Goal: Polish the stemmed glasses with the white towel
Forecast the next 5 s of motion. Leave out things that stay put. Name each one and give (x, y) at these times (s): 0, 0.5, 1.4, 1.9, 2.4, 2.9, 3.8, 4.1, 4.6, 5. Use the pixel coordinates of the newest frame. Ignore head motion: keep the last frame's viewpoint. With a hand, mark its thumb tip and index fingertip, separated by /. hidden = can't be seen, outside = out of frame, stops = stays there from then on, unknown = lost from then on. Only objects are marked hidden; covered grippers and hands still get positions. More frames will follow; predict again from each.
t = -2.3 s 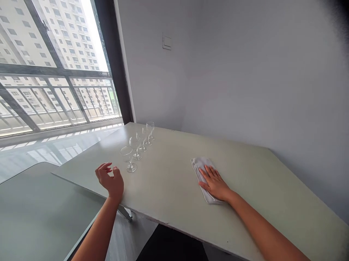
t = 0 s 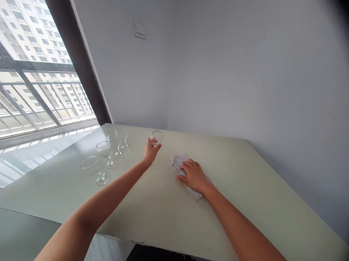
white towel: (183, 170) (190, 164) (176, 180) (174, 178) (178, 173) (177, 172) (180, 174) (182, 176) (179, 171) (189, 177)
clear stemmed glass: (156, 138) (159, 151) (166, 162) (171, 168) (174, 166) (173, 163) (175, 164) (174, 172) (174, 164) (176, 178)
left hand: (160, 144)/(156, 141) (161, 157)/(157, 149) (172, 168)/(167, 155) (172, 171)/(174, 159) (171, 170)/(169, 169) (170, 168)/(169, 164) (173, 170)/(174, 162) (172, 170)/(171, 181) (172, 169)/(172, 165) (173, 178)/(170, 187)
right hand: (177, 177)/(180, 169) (194, 159)/(192, 163) (175, 171)/(170, 165) (173, 173)/(171, 175) (179, 176)/(176, 175) (177, 169)/(175, 169) (178, 165)/(178, 165) (179, 178)/(178, 176) (177, 170)/(176, 168) (197, 187)/(196, 192)

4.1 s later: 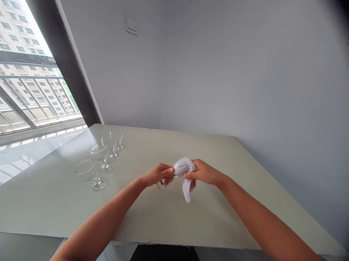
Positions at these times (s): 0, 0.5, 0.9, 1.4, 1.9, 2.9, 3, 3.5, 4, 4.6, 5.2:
white towel: (185, 173) (181, 169) (192, 174) (178, 175) (178, 154) (165, 168) (167, 164) (161, 167) (176, 155) (177, 165) (178, 181)
clear stemmed glass: (176, 170) (175, 163) (180, 177) (176, 166) (172, 157) (159, 154) (157, 154) (156, 152) (151, 145) (169, 167) (170, 192)
left hand: (174, 169)/(172, 179) (173, 168)/(172, 164) (176, 176)/(173, 185) (173, 183)/(170, 185) (172, 164)/(170, 153) (165, 157)/(166, 153) (163, 154)/(164, 151) (159, 151)/(164, 156) (159, 152)/(152, 143) (170, 175)/(172, 168) (168, 190)/(176, 198)
right hand: (183, 176)/(181, 175) (180, 168)/(178, 167) (200, 183)/(199, 188) (185, 180)/(177, 182) (186, 151)/(181, 153) (169, 160)/(166, 165) (170, 158)/(168, 163) (165, 171)/(160, 172) (179, 151)/(177, 154) (182, 170)/(179, 174) (186, 178)/(178, 182)

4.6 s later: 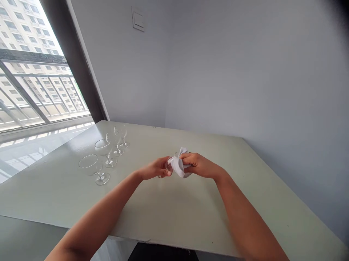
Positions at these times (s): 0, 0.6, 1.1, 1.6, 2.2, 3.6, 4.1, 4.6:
white towel: (179, 164) (180, 181) (180, 158) (175, 167) (169, 181) (169, 181) (181, 164) (184, 174)
clear stemmed glass: (172, 165) (171, 191) (174, 161) (157, 156) (157, 147) (237, 141) stops
clear stemmed glass: (122, 138) (122, 138) (122, 138) (122, 138) (122, 138) (122, 138) (122, 138) (136, 137)
left hand: (172, 174)/(174, 167) (169, 189)/(177, 198) (173, 168)/(174, 156) (157, 156)/(165, 147) (161, 148)/(160, 143) (169, 160)/(169, 157) (157, 153)/(156, 150) unknown
right hand: (184, 170)/(182, 174) (188, 179)/(179, 182) (179, 159)/(178, 158) unknown

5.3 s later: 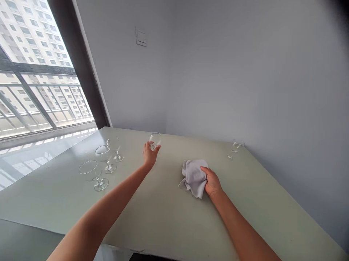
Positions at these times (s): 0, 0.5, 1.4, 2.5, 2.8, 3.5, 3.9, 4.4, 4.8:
white towel: (195, 177) (204, 169) (170, 177) (178, 176) (178, 177) (181, 176) (182, 180) (181, 169) (179, 179)
clear stemmed glass: (155, 141) (169, 155) (172, 162) (174, 164) (177, 166) (177, 165) (179, 166) (175, 162) (178, 167)
left hand: (158, 146)/(153, 144) (171, 162)/(163, 152) (171, 164)/(170, 154) (178, 171)/(174, 157) (179, 173)/(176, 160) (180, 172)/(177, 162) (181, 173)/(177, 161) (179, 169)/(174, 159) (177, 172)/(178, 160)
right hand: (200, 167)/(200, 167) (211, 165)/(212, 162) (173, 164)/(172, 167) (181, 175)/(175, 165) (179, 177)/(175, 165) (184, 172)/(179, 163) (186, 170)/(184, 170) (189, 164)/(184, 162) (178, 173)/(176, 170)

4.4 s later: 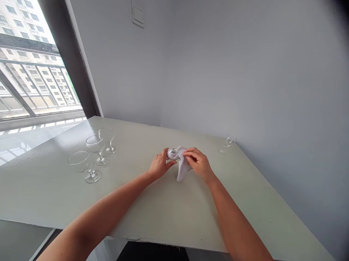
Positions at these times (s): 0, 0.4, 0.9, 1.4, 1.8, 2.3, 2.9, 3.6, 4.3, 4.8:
white towel: (181, 161) (177, 170) (183, 172) (181, 187) (184, 185) (184, 186) (180, 182) (183, 168) (180, 159) (177, 146)
clear stemmed glass: (172, 154) (176, 159) (180, 165) (182, 171) (181, 172) (178, 174) (177, 169) (170, 176) (178, 166) (171, 151)
left hand: (176, 161)/(170, 151) (173, 164)/(175, 153) (179, 168)/(173, 168) (176, 177)/(175, 169) (174, 176)/(172, 178) (171, 175)/(169, 180) (170, 173)/(171, 169) (167, 177)/(165, 187) (172, 170)/(168, 173) (170, 159)/(170, 162)
right hand: (187, 157)/(182, 154) (176, 165)/(173, 162) (185, 176)/(181, 172) (184, 174)/(180, 176) (185, 184)/(181, 183) (184, 188)/(179, 185) (181, 178)/(177, 176) (193, 173)/(180, 173) (184, 150)/(180, 159) (173, 161)/(168, 150)

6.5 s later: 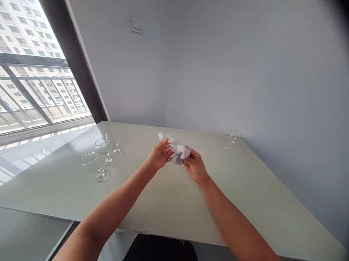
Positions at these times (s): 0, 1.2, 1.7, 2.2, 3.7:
white towel: (180, 154) (169, 176) (168, 174) (167, 173) (198, 173)
clear stemmed glass: (166, 141) (211, 142) (221, 138) stops
clear stemmed glass: (113, 143) (113, 143) (113, 143) (113, 143) (134, 140)
left hand: (168, 140)/(169, 140) (174, 169)/(176, 154) (167, 172)/(170, 162) (168, 172)/(169, 160) (139, 141)/(139, 142)
right hand: (182, 156)/(181, 152) (206, 146)/(205, 144) (213, 141)/(215, 140) (217, 140)/(219, 139) (199, 157)/(198, 156)

